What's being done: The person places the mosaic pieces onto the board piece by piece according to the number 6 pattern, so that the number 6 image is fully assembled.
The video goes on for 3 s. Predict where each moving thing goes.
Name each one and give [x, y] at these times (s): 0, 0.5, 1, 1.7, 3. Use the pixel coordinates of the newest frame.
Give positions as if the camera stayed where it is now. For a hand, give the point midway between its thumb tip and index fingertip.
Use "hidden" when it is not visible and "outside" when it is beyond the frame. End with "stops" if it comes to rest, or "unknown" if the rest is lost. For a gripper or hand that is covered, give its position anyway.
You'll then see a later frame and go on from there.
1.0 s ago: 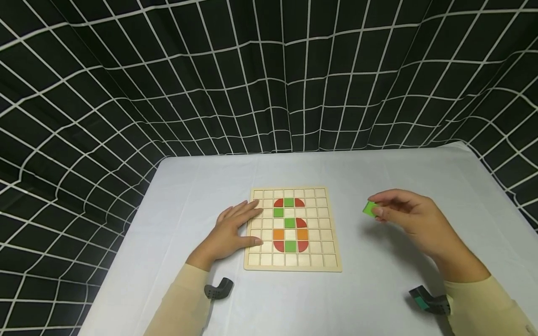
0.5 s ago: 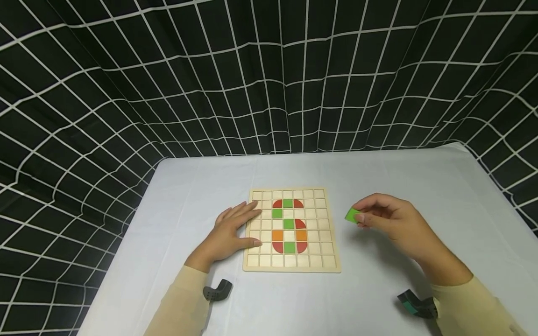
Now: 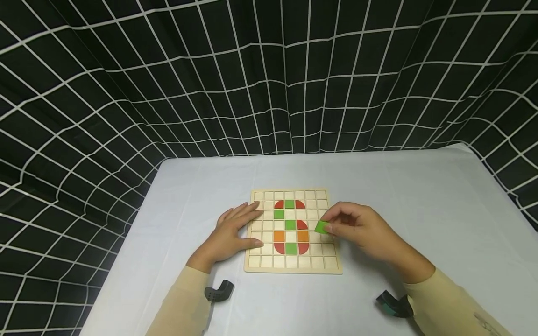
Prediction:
green square mosaic tile: [321, 228] [301, 218] [289, 211] [281, 218] [278, 225]
right hand: [329, 227] [311, 218] [297, 210] [287, 215] [283, 221]

